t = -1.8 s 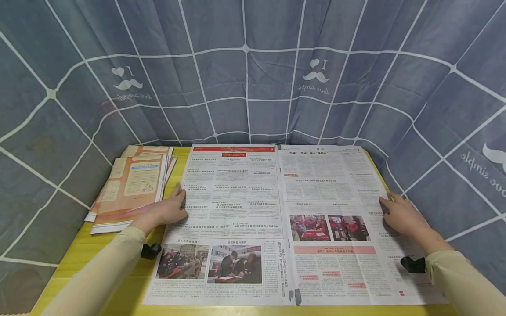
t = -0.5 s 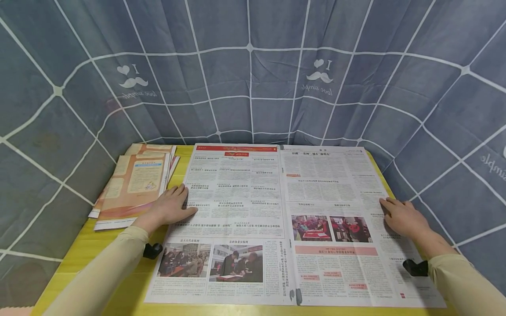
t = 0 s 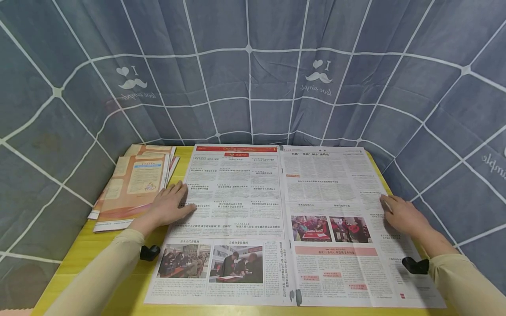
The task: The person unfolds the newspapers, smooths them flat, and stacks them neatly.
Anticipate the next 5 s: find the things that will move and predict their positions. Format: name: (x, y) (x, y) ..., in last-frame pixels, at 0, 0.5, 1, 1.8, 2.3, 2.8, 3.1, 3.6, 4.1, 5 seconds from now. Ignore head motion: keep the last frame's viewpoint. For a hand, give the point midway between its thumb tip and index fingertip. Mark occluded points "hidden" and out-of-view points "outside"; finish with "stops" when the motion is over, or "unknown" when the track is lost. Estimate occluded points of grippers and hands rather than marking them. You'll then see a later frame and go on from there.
newspaper with orange back page and red masthead: (136, 189) (136, 189) (136, 189) (136, 189) (139, 188) (139, 188) (141, 188) (143, 184) (157, 162) (239, 165)
left hand: (187, 195) (175, 183) (151, 185) (113, 197) (113, 203) (107, 198) (100, 193) (106, 184) (121, 161) (207, 168)
right hand: (382, 203) (353, 193) (305, 196) (244, 206) (223, 204) (213, 203) (212, 206) unknown

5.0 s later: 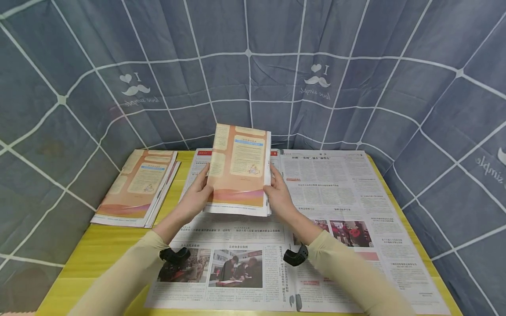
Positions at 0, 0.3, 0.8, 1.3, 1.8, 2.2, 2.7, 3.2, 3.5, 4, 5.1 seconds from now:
newspaper with orange back page and red masthead: (239, 169) (255, 170) (271, 180) (276, 189) (278, 192) (280, 195) (279, 196) (279, 196) (279, 196) (278, 196) (276, 193)
left hand: (207, 171) (225, 175) (242, 183) (249, 192) (253, 195) (254, 199) (254, 200) (257, 207) (257, 208) unknown
right hand: (264, 173) (280, 174) (295, 182) (300, 190) (302, 193) (302, 196) (303, 197) (303, 197) (302, 199) (301, 203) (290, 208)

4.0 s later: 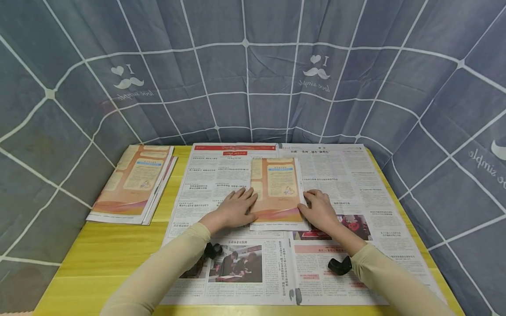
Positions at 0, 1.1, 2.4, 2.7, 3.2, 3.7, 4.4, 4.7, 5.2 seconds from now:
newspaper with orange back page and red masthead: (277, 191) (275, 188) (255, 189) stops
right hand: (300, 198) (289, 204) (242, 197) (250, 196) (294, 188) (306, 189) (302, 192) (303, 189) (306, 188)

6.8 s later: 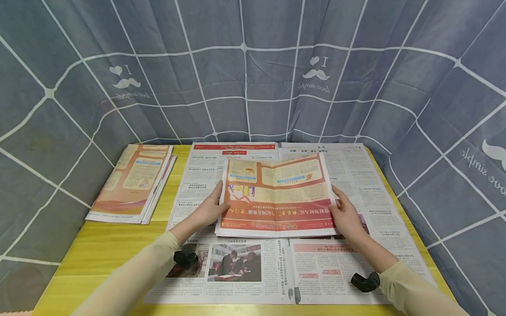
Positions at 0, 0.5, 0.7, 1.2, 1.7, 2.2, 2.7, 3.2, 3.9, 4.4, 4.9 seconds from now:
left hand: (222, 190) (222, 194) (222, 195) (222, 194) (221, 190) (222, 191) (226, 195) (226, 199) (224, 188) (222, 186) (217, 166)
right hand: (331, 193) (329, 197) (327, 199) (325, 200) (325, 201) (325, 202) (321, 201) (326, 198) (324, 198) (323, 186) (326, 168)

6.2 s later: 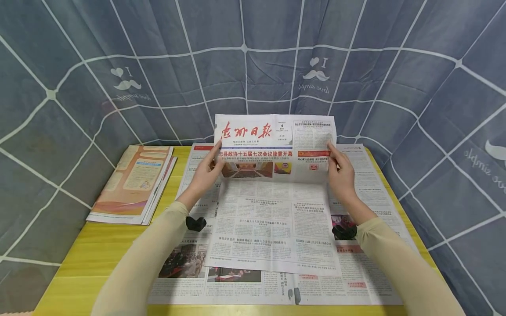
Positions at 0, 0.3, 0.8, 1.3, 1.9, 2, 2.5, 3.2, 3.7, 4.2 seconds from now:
newspaper with orange back page and red masthead: (274, 193) (273, 196) (273, 205) (272, 206) (274, 210) stops
left hand: (220, 149) (222, 156) (219, 153) (219, 152) (224, 161) (225, 165) (226, 173) (227, 175) stops
right hand: (327, 149) (328, 149) (322, 160) (317, 171) (319, 169) (319, 169) (317, 172) (317, 182) stops

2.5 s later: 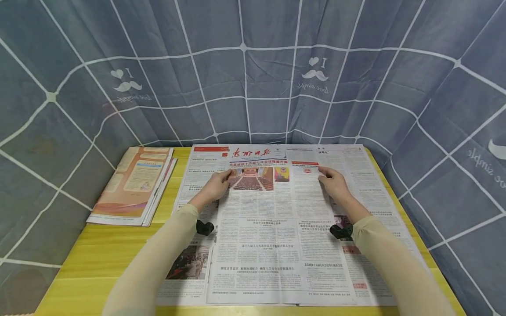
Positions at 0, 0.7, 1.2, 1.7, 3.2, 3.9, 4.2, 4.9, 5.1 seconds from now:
right hand: (318, 171) (318, 181) (318, 181) (317, 181) (321, 181) (323, 197) (323, 198) (327, 192) (322, 194)

